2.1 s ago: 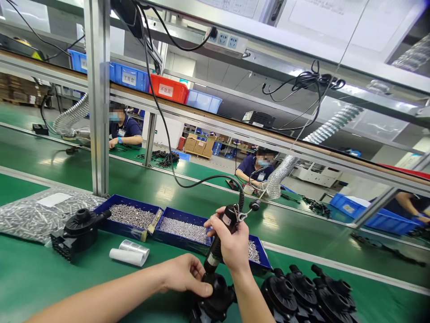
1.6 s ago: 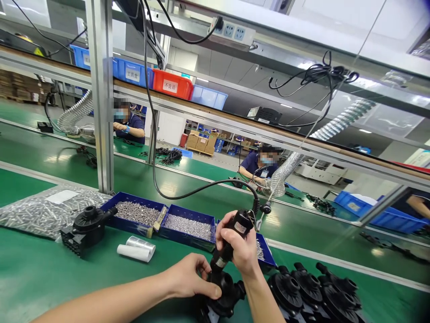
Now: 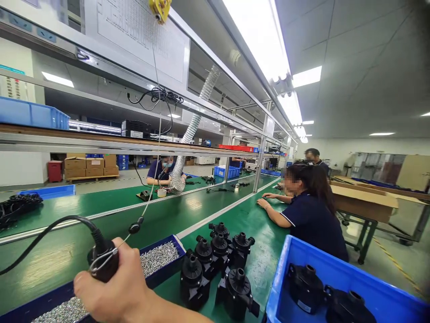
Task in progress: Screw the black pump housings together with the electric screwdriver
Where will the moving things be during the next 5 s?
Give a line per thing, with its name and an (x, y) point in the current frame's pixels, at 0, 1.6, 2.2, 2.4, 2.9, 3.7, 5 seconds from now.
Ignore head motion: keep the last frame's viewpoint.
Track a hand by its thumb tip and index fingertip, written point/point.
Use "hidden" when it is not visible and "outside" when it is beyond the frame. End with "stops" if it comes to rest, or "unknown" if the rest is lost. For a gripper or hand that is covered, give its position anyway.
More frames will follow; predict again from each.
black electric screwdriver: (104, 267) (111, 281) (102, 286) (103, 286) (103, 287) (112, 282) (86, 301)
right hand: (73, 285)/(101, 274) (72, 283)/(94, 274) (73, 277)/(89, 271) (72, 278)/(89, 272) (73, 276)/(89, 270) (91, 271)/(101, 264) (66, 292)/(79, 285)

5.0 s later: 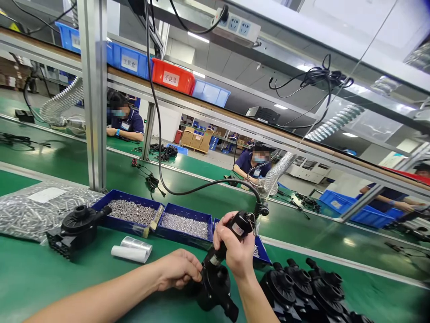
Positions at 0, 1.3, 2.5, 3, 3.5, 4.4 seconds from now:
black electric screwdriver: (228, 239) (231, 239) hidden hidden (240, 239) (236, 244)
left hand: (201, 281)/(199, 273) (171, 263)/(175, 268) unknown

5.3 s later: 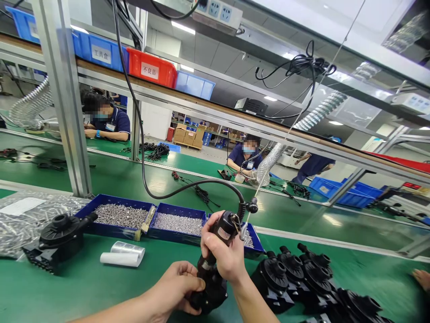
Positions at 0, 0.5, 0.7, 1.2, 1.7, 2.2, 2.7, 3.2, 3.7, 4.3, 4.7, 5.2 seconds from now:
black electric screwdriver: (217, 244) (220, 240) (224, 237) (222, 238) (225, 235) (238, 246) (218, 242) (215, 239) (213, 235) (214, 242) (213, 239) (211, 238)
black pump housing: (209, 293) (210, 294) (209, 295) (209, 295) (207, 290) (205, 295) (203, 300) (202, 299) (201, 297) (203, 294) (203, 293) (205, 290)
left hand: (204, 284)/(197, 277) (205, 277)/(198, 277) (178, 256)/(181, 256) (166, 267)/(171, 271) (193, 285)/(190, 286) (190, 289)/(189, 285) (205, 296)/(194, 283) (210, 291)/(192, 275) (210, 293)/(195, 276) (211, 284)/(193, 279) (208, 282)/(193, 277) (207, 281)/(192, 274)
right hand: (205, 232)/(210, 226) (210, 226)/(214, 220) (213, 221)/(216, 219) (209, 223)/(213, 221) (215, 215)/(219, 217) (232, 224)/(237, 224) (209, 226)/(213, 224) (210, 217)/(213, 216) (212, 214)/(211, 213) (215, 234)/(209, 222) (216, 231)/(210, 217) (228, 229)/(205, 214)

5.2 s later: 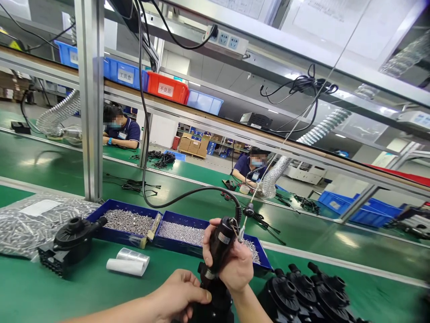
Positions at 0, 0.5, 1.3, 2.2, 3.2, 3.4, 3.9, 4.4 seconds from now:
black electric screwdriver: (219, 249) (223, 245) (223, 248) (224, 246) (225, 244) (226, 243) (224, 244) (223, 245)
black pump housing: (214, 301) (214, 300) (216, 298) (212, 294) stops
left hand: (212, 296)/(197, 289) (213, 296)/(198, 291) (218, 288)/(196, 294) (214, 293)/(199, 286) stops
right hand: (236, 240)/(213, 224) (225, 236)/(216, 224) (228, 242)/(215, 223) (230, 241)/(217, 227) (231, 235)/(218, 225) (233, 235)/(220, 224) (229, 236)/(218, 225) (238, 238)/(218, 223)

